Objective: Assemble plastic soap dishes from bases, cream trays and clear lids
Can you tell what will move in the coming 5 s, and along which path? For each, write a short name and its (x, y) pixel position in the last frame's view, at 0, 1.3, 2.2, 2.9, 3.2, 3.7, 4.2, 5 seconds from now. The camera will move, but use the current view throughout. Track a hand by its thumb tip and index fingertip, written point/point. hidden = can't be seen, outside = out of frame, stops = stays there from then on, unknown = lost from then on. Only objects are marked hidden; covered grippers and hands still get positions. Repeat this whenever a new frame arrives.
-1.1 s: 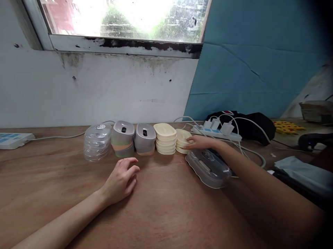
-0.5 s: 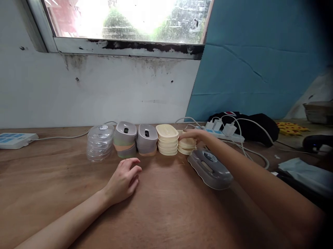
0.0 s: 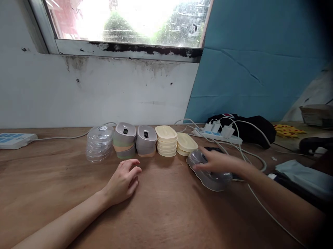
clear plastic lid with sticker: (209, 165) (101, 130) hidden hidden (95, 115) (66, 169) hidden hidden
gray slotted soap dish base: (209, 172) (162, 183) (153, 185) stops
left hand: (134, 178)/(142, 174) (112, 137)/(99, 125) (124, 145)/(131, 138) unknown
right hand: (192, 164)/(192, 146) (168, 200)/(164, 165) (162, 204)/(153, 184) unknown

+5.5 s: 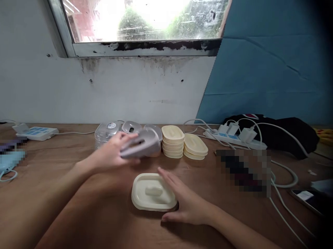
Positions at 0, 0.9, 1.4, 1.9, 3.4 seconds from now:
gray slotted soap dish base: (141, 144) (153, 131) stops
cream oval tray: (154, 192) (184, 144) (194, 141) (190, 145) hidden
cream oval tray: (173, 133) (173, 133) (173, 133) (172, 133) (193, 138)
left hand: (138, 161)/(139, 135) (165, 130)/(151, 131) (153, 181)/(155, 176) (152, 181)/(157, 178) (152, 182)/(158, 180)
right hand: (164, 219)/(160, 168) (181, 152)/(191, 139) (186, 145)/(193, 140) (177, 143)/(175, 140) (193, 152)/(194, 142)

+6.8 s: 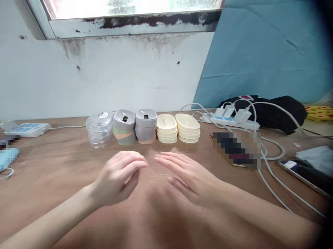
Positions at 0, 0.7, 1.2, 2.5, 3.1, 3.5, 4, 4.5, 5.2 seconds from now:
cream oval tray: (187, 122) (187, 122) (187, 122) (187, 122) (187, 122) (187, 122) (163, 155) (163, 165) (161, 165)
right hand: (171, 181)/(160, 162) (170, 181)/(159, 162) (168, 180)/(158, 162) (170, 174)/(162, 161) (169, 175)/(162, 163) (187, 130)/(187, 128) (185, 167)/(178, 166) (177, 183)/(170, 159) (176, 180)/(168, 151)

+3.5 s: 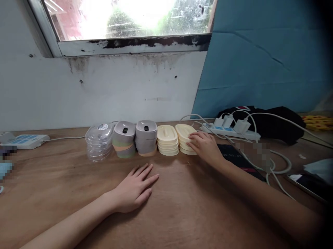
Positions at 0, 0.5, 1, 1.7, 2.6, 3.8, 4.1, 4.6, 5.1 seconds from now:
gray slotted soap dish base: (146, 129) (146, 129) (146, 129) (146, 129) (147, 125) (158, 177) (162, 179) (162, 180) (162, 177)
cream oval tray: (187, 133) (164, 169) (165, 180) (163, 180) (162, 180) (166, 190) (164, 193) (164, 194) (163, 191)
left hand: (151, 190)/(160, 175) (143, 172)/(150, 164) (149, 194)/(151, 161) (152, 173)/(153, 150) (153, 146)/(148, 135) (139, 199)/(152, 183) (150, 205)/(154, 182) (151, 205)/(162, 173) (149, 197)/(162, 177)
right hand: (188, 141)/(188, 139) (189, 182)/(181, 182) (180, 201)/(171, 173) (179, 197)/(169, 163) (179, 199)/(170, 165) (179, 200)/(169, 165) (179, 200)/(170, 162) (180, 199)/(171, 163) (178, 193)/(170, 161)

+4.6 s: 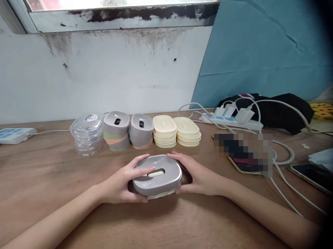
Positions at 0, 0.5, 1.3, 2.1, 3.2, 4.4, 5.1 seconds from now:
clear plastic lid with sticker: (87, 123) (87, 123) (87, 123) (87, 123) (89, 123) (143, 154) (154, 167)
cream oval tray: (159, 190) (158, 186) (159, 183) (156, 171) (155, 170) (155, 170) (155, 174)
left hand: (145, 202)/(157, 168) (143, 193)/(157, 172) (147, 189)/(157, 173) (143, 191)/(151, 159) (99, 130)/(77, 116) (139, 180)/(136, 146) (145, 188)/(151, 157)
right hand: (177, 194)/(167, 157) (174, 188)/(167, 154) (174, 185)/(167, 152) (174, 185)/(167, 155) (174, 185)/(167, 154) (174, 186)/(167, 153) (174, 187)/(167, 150)

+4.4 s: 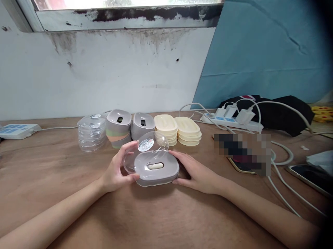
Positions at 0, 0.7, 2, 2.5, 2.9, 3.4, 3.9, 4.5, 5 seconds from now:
clear plastic lid with sticker: (145, 151) (155, 164) (155, 168) (154, 169) (156, 170) (210, 184) (212, 153) (213, 128) (203, 131)
gray slotted soap dish base: (156, 168) (156, 172) (155, 173) (154, 174) (156, 175) (208, 190) (210, 158) (212, 133) (202, 136)
cream oval tray: (156, 167) (156, 171) (155, 173) (154, 172) (156, 174) (207, 186) hidden hidden hidden
left hand: (141, 175)/(138, 143) (146, 184)/(153, 154) (145, 194)/(153, 163) (145, 195)/(152, 164) (144, 197)/(154, 166) (145, 207)/(153, 159) unknown
right hand: (174, 183)/(167, 151) (174, 184)/(168, 148) (174, 179)/(167, 152) (173, 180)/(166, 153) (174, 189)/(168, 158) (216, 203)/(219, 172) unknown

